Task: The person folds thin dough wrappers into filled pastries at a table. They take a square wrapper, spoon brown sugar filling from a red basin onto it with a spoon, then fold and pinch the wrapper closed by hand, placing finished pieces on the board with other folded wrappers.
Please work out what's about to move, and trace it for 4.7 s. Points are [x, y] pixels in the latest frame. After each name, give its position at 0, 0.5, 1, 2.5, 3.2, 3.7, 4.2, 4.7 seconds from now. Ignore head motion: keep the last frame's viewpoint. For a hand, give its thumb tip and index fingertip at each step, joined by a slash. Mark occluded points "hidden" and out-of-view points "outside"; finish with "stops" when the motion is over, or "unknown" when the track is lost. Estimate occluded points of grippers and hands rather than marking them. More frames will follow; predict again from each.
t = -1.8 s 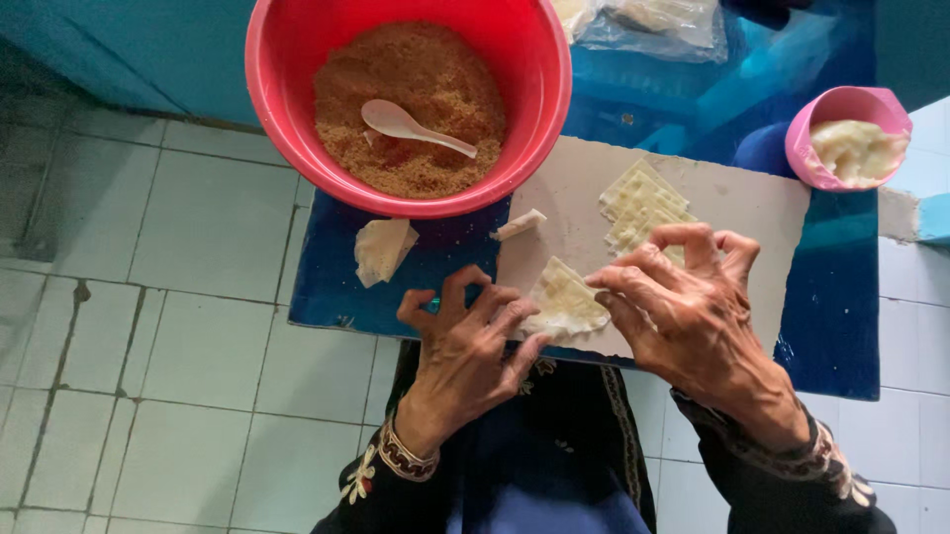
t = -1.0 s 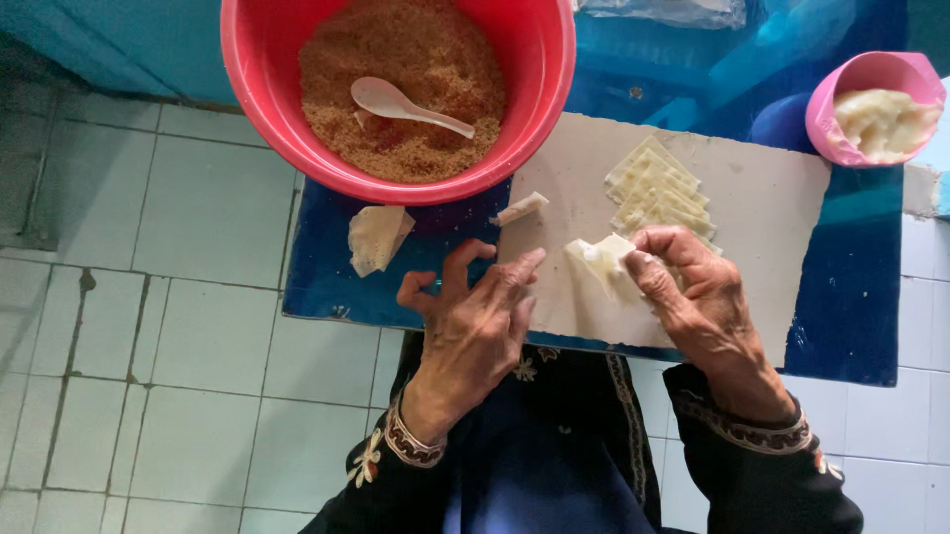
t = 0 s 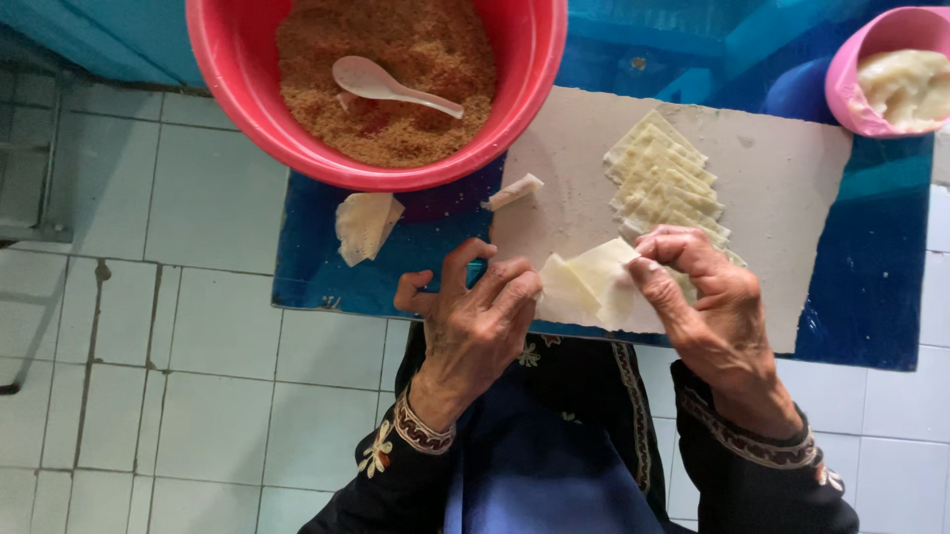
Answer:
white plastic spoon: [389, 86] [389, 86] [389, 86] [389, 86] [378, 55] [396, 44] [608, 203] [608, 280]
thin dough wrapper: [606, 276] [806, 319] [814, 345] [575, 285] stops
thin dough wrapper: [561, 292] [687, 273] [706, 310] [706, 320] stops
left hand: [527, 288]/[535, 286] [676, 276]/[693, 273] [691, 325]/[704, 323] [533, 298]/[523, 299] [529, 294]/[522, 293] [534, 295]/[525, 291] [538, 337]/[530, 297] [533, 321]/[530, 290]
right hand: [637, 267]/[636, 260] [867, 316]/[848, 300] [869, 358]/[859, 344] [586, 177]/[584, 163] [424, 51]/[429, 48] [419, 13]/[428, 44] [664, 218]/[659, 214] [655, 290]/[643, 269]

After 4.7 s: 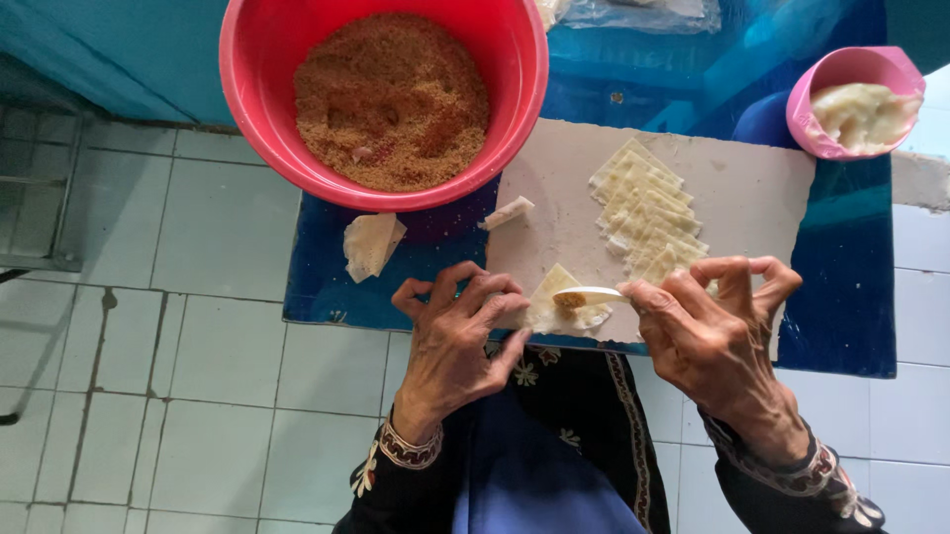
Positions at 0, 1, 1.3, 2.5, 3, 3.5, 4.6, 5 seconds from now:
white plastic spoon: [597, 295] [614, 235] [429, 130] [401, 125] stops
left hand: [526, 334]/[522, 305] [523, 332]/[523, 303] [523, 330]/[522, 309] [525, 333]/[504, 297] [518, 335]/[519, 323] [540, 323]/[530, 295] [548, 318]/[559, 282] [556, 313]/[557, 288]
right hand: [640, 303]/[627, 283] [669, 252]/[643, 236] [453, 121]/[430, 108] [594, 327]/[594, 313] [577, 326]/[582, 308] [577, 330]/[578, 315] [573, 333]/[566, 307] [581, 312]/[566, 300]

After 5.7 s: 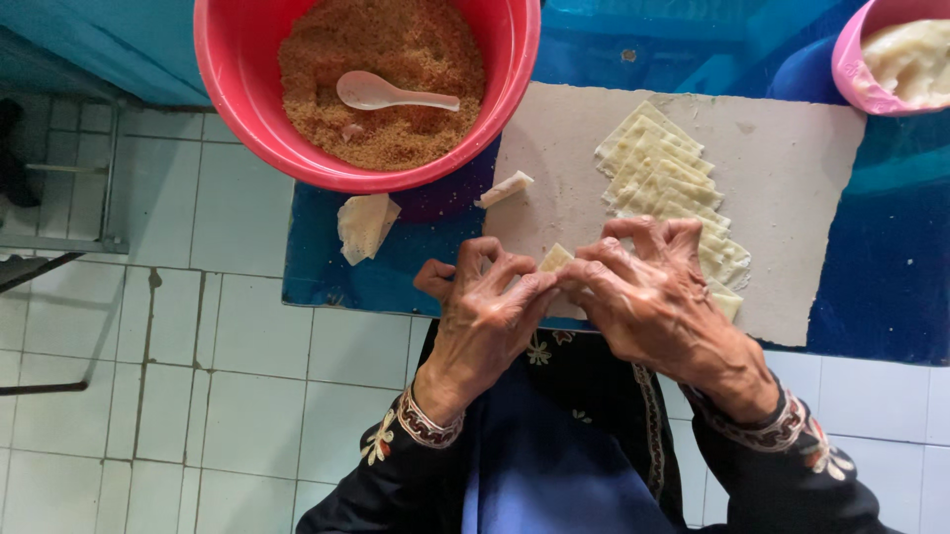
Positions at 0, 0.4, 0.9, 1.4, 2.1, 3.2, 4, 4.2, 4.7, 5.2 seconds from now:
thin dough wrapper: [557, 266] [554, 262] [558, 260] [556, 253] hidden [500, 207] stops
thin dough wrapper: [727, 306] [727, 306] [727, 306] [727, 306] [727, 306] [712, 318] [768, 328] [735, 353] [629, 265] [561, 260]
small rolled pastry: [505, 188] [505, 188] [505, 188] [505, 188] [505, 188] [505, 188] [505, 188] [505, 188] [505, 188] [488, 177]
left hand: [552, 295]/[554, 276] [545, 286]/[551, 272] [546, 279]/[547, 266] [529, 277]/[548, 250] [510, 270]/[540, 228] [650, 335]/[686, 319] [709, 345]/[720, 287] [721, 366]/[734, 302] [593, 269]/[591, 242] [522, 268]/[530, 236]
right hand: [575, 297]/[561, 274] [569, 281]/[569, 265] [572, 281]/[567, 269] [583, 262]/[571, 254] [545, 260]/[552, 190] [700, 353]/[734, 338] [818, 315]/[771, 307] [791, 320]/[735, 325] [660, 280]/[658, 265] [559, 297]/[555, 279]

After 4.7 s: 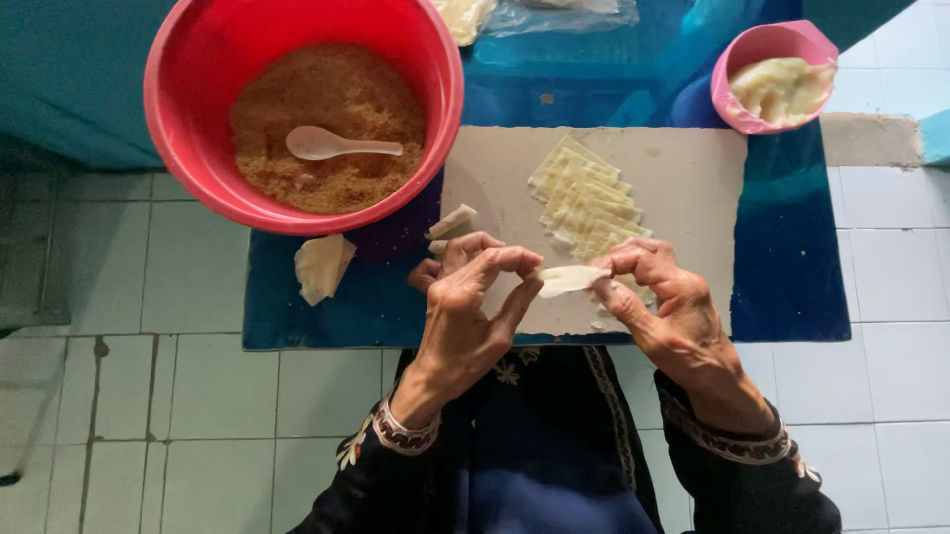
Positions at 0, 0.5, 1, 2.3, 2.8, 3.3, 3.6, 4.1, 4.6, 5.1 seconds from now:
white plastic spoon: [337, 144] [337, 144] [337, 144] [331, 137] [417, 141] [546, 276] [547, 279] [554, 285] [367, 164] [370, 165]
thin dough wrapper: [570, 279] [510, 281] [512, 287] hidden [512, 288] stops
small rolled pastry: [453, 221] [437, 213] [420, 215] stops
left hand: [538, 285]/[533, 262] [476, 292]/[479, 262] [488, 319]/[482, 303] [451, 236]/[441, 213] [444, 237]/[430, 211] [497, 334]/[493, 310] [491, 326]/[483, 311] [493, 333]/[473, 296] [492, 332]/[482, 306] [493, 327]/[490, 307]
right hand: [599, 289]/[596, 277] [512, 315]/[507, 299] [542, 305]/[534, 274] [339, 122]/[360, 130] [455, 119]/[445, 123] [577, 275]/[565, 261] [592, 274]/[561, 258] [599, 283]/[568, 265] [436, 182]/[408, 150] [554, 281]/[555, 273]

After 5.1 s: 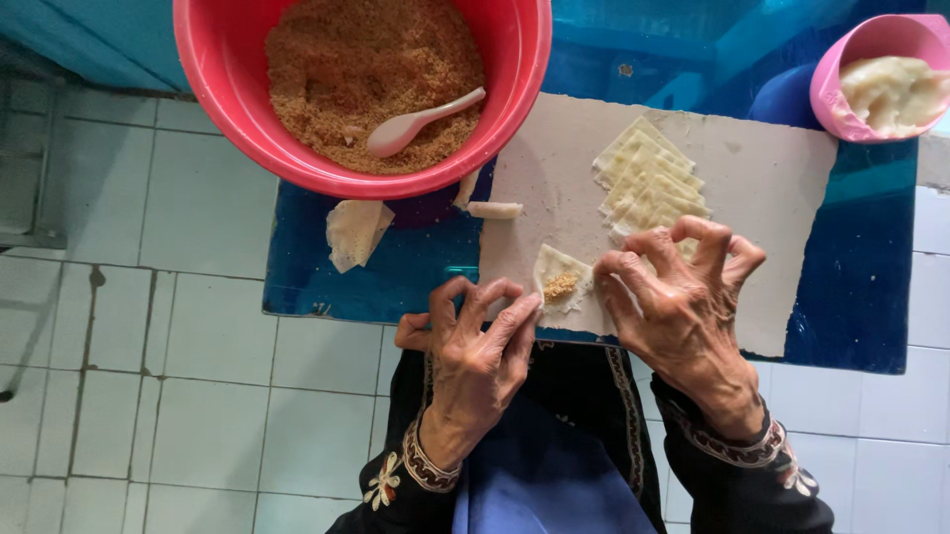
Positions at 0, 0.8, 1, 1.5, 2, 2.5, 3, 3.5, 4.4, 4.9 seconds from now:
thin dough wrapper: [561, 282] [555, 275] [554, 274] [553, 270] [554, 270] [552, 268] [553, 267] [554, 261] [540, 260] [545, 227]
left hand: [532, 319]/[534, 299] [546, 297]/[551, 280] [539, 307]/[550, 292] [540, 297]/[544, 283] [544, 295]/[553, 281] [541, 296]/[553, 273] [547, 291]/[554, 272] [537, 283]/[546, 262] [518, 271]/[530, 233] [483, 218]/[478, 175]
right hand: [603, 277]/[607, 269] [581, 298]/[580, 281] [574, 300]/[578, 280] [569, 312]/[565, 282] [573, 294]/[570, 281] [572, 287]/[562, 270] [565, 285]/[565, 270] [566, 291]/[563, 271] [555, 293]/[560, 251] [560, 234]/[555, 193]

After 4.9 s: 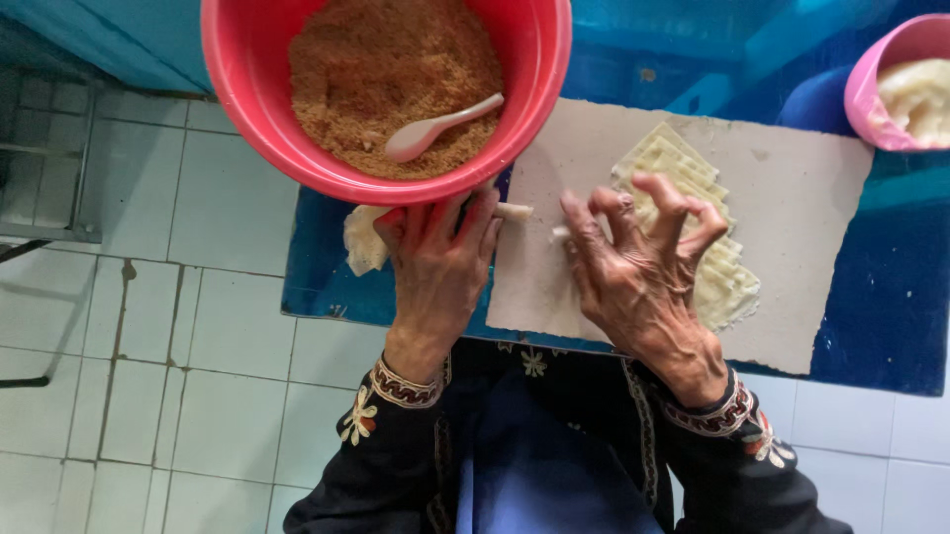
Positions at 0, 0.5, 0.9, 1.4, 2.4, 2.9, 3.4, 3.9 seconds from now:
thin dough wrapper: [561, 234] [523, 244] [489, 252] stops
thin dough wrapper: hidden hidden [703, 310] [703, 301] [660, 241] [583, 290] stops
left hand: [499, 224]/[495, 181] [460, 225]/[445, 186] [617, 321]/[630, 307] [652, 318]/[683, 256] [595, 312]/[593, 257] [549, 325]/[548, 316] [572, 346]/[566, 280] [569, 342]/[565, 285]
right hand: [576, 242]/[572, 200] [560, 277]/[565, 263] [697, 343]/[705, 325] [705, 322]/[718, 311] [657, 243]/[674, 234] [619, 292]/[618, 280] [601, 261]/[588, 245] [615, 280]/[591, 264]

